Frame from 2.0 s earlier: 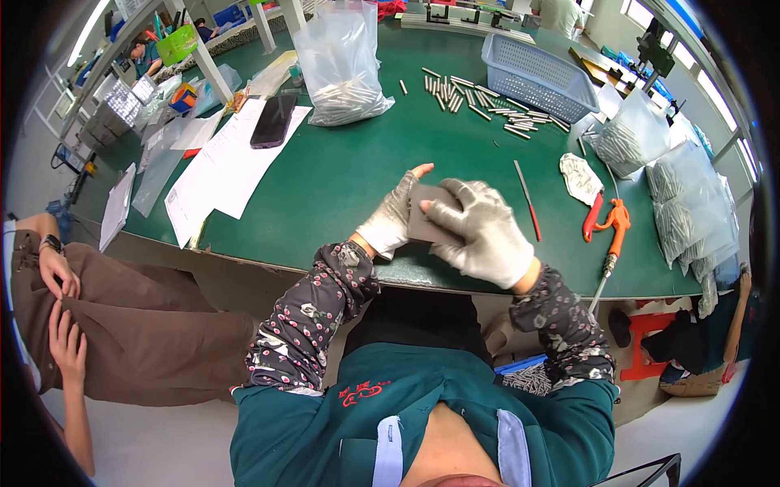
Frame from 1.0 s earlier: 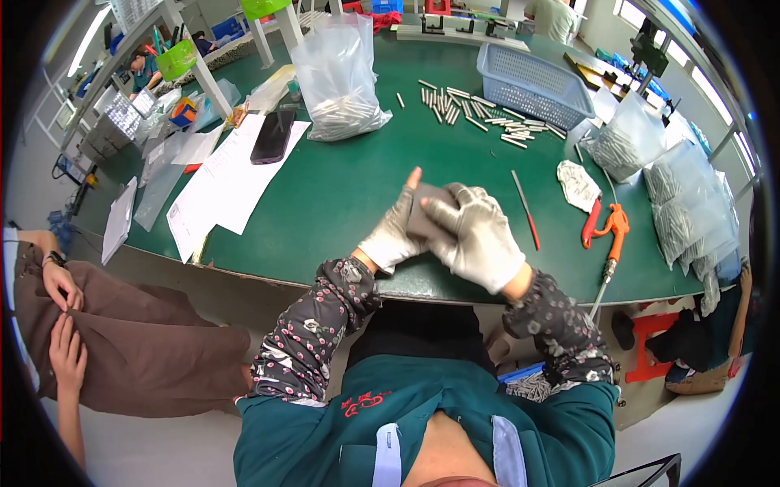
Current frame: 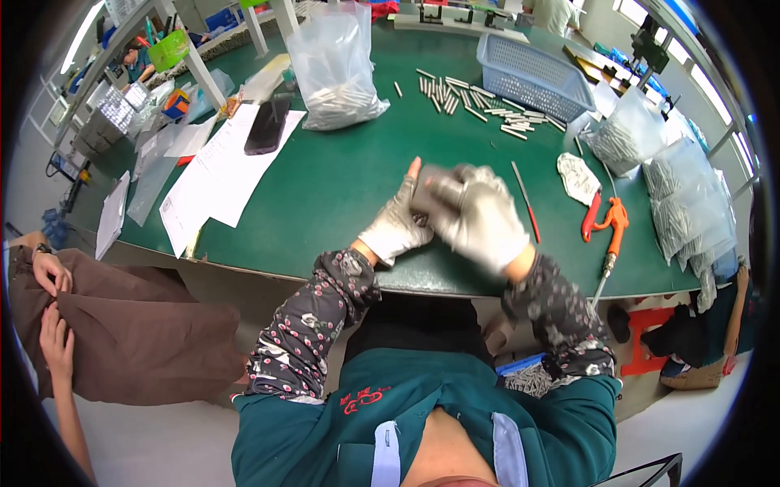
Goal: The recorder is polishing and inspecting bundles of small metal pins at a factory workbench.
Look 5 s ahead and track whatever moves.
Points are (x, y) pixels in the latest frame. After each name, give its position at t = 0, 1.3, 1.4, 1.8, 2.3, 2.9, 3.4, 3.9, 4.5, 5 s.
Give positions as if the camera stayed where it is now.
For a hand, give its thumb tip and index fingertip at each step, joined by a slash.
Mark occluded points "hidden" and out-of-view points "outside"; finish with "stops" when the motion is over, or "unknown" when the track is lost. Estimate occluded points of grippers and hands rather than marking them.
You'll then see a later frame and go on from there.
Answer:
grey-brown sanding block: (436, 192) (476, 189) (484, 186) (465, 191) (494, 182) (494, 198) (494, 198) (494, 198) (488, 198) (446, 209)
bundle of small metal pins: (420, 217) (423, 212) (423, 217) (422, 214) (424, 213) (436, 217) (434, 218) (434, 217) (437, 219) (430, 215)
left hand: (431, 237)/(417, 165) (434, 237)/(424, 167) (429, 237)/(421, 166) (422, 233)/(422, 163) (430, 237)/(422, 165) (451, 246)/(431, 160) (444, 250)/(440, 186) (447, 246)/(444, 200) (441, 245)/(443, 211) (442, 233)/(450, 223)
right hand: (441, 198)/(449, 189) (463, 201)/(465, 185) (476, 196)/(481, 180) (461, 217)/(467, 189) (475, 204)/(483, 183) (436, 230)/(442, 202) (434, 229)/(440, 204) (434, 229)/(442, 206) (482, 213)/(497, 176) (466, 212)/(459, 180)

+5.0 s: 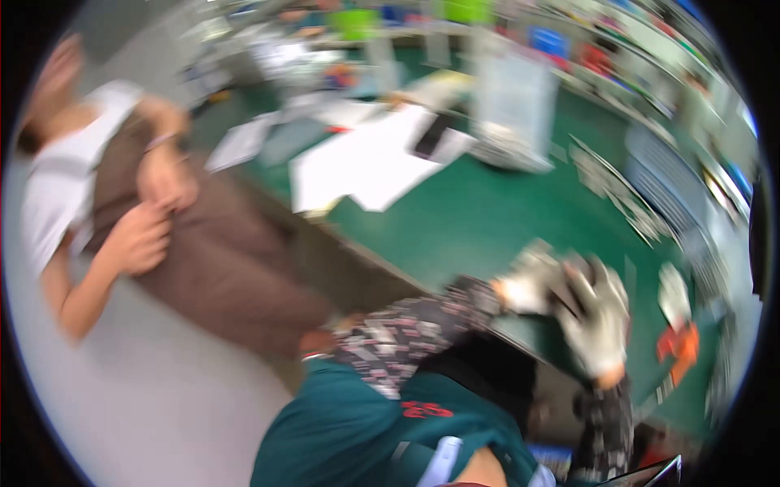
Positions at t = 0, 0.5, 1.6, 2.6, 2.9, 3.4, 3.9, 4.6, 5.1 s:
grey-brown sanding block: (573, 282) (603, 286) (604, 282) (604, 282) (604, 283) stops
bundle of small metal pins: (551, 280) (571, 291) (568, 286) (569, 287) (568, 287) (567, 286) (567, 290) (556, 290) (559, 292)
left hand: (553, 300)/(563, 295) (556, 311)/(566, 281) (555, 308)/(565, 277) (555, 310)/(566, 276) (554, 311)/(566, 278) (555, 310)/(566, 276) (556, 311)/(567, 281) (550, 310)/(558, 282) (552, 310)/(560, 282)
right hand: (585, 292)/(592, 262) (601, 298)/(617, 269) (598, 296)/(613, 269) (597, 297)/(613, 269) (597, 298)/(613, 270) (597, 299)/(612, 270) (594, 302)/(612, 272) (587, 300)/(605, 273) unknown

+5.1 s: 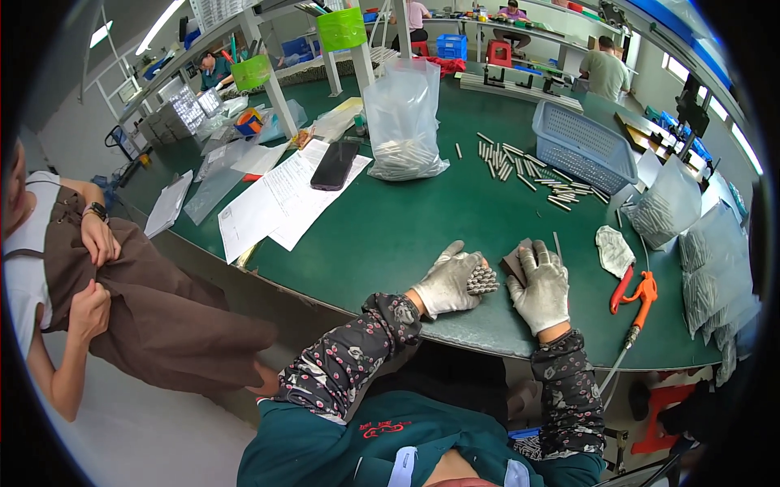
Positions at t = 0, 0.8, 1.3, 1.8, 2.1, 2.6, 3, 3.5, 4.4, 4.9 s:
bundle of small metal pins: (483, 281) (481, 280) (485, 280) (482, 276) (494, 274) (492, 272) (495, 274) (498, 273) (496, 274) (476, 271)

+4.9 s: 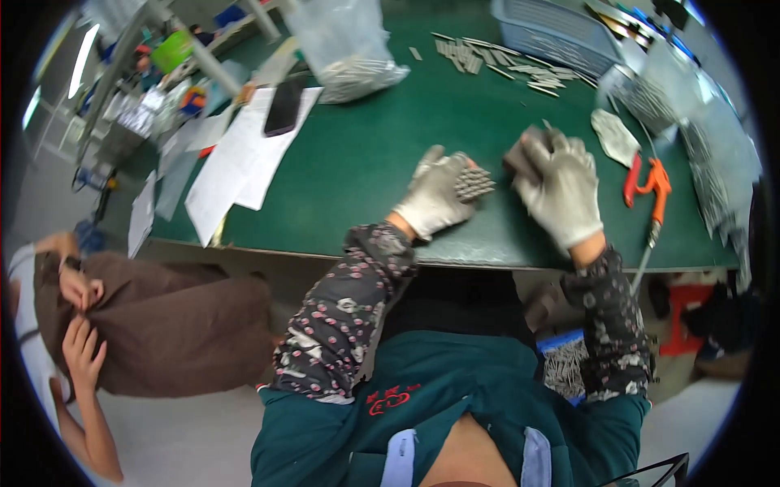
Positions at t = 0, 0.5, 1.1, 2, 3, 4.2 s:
grey-brown sanding block: (528, 155) (508, 165) (541, 154) (597, 174) stops
bundle of small metal pins: (473, 184) (465, 192) (480, 195) (454, 182) stops
left hand: (475, 207)/(473, 175) (478, 211)/(477, 176) (482, 215)/(481, 180) (472, 211)/(460, 170) (472, 210)/(464, 151) (467, 206)/(463, 155)
right hand: (519, 184)/(518, 151) (500, 195)/(503, 172) (521, 175)/(524, 151) (453, 198)/(466, 169) (468, 188)/(468, 167) (585, 176)/(609, 150)

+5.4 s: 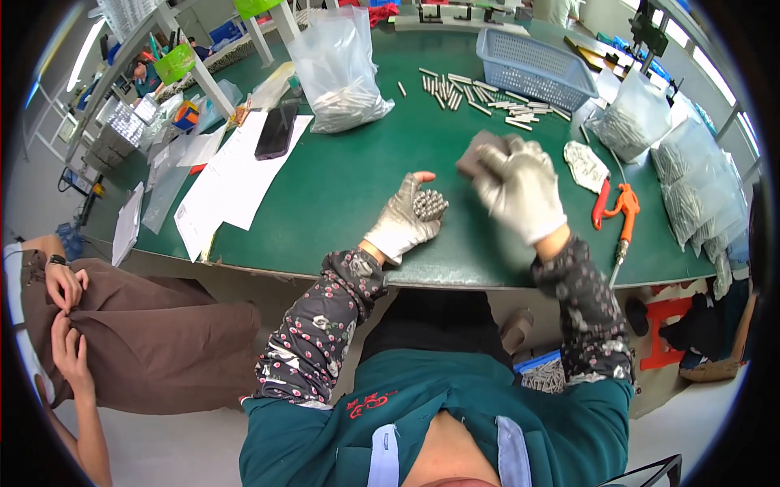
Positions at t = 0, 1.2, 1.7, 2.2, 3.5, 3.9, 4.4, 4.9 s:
grey-brown sanding block: (484, 158) (492, 156) (493, 157) (508, 168) (565, 186) stops
bundle of small metal pins: (428, 205) (431, 203) (430, 204) (428, 204) (448, 211) stops
left hand: (439, 221)/(431, 177) (441, 222)/(432, 173) (441, 218)/(430, 174) (437, 220)/(430, 179) (461, 246)/(443, 180) (462, 242)/(451, 194) (463, 239)/(452, 192) (463, 239)/(456, 199)
right hand: (478, 180)/(478, 159) (474, 178)/(478, 166) (469, 179)/(475, 165) (504, 185)/(510, 163) (453, 223)/(457, 193) (452, 226)/(456, 195) (452, 223)/(457, 195) (458, 226)/(458, 194)

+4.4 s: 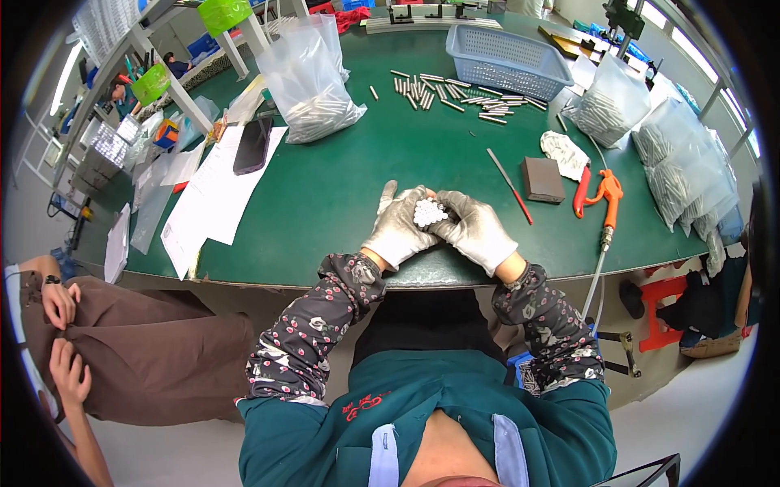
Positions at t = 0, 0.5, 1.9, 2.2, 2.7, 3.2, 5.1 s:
left hand: (444, 240)/(430, 194) (445, 239)/(435, 200) (438, 232)/(430, 199) (439, 232)/(430, 199) (436, 229)/(428, 201) (423, 234)/(418, 198) (434, 231)/(430, 207)
right hand: (431, 224)/(435, 196) (437, 227)/(436, 196) (450, 216)/(441, 198) (448, 216)/(438, 200) (485, 186)/(486, 178) (473, 197)/(471, 187) (516, 179)/(538, 152)

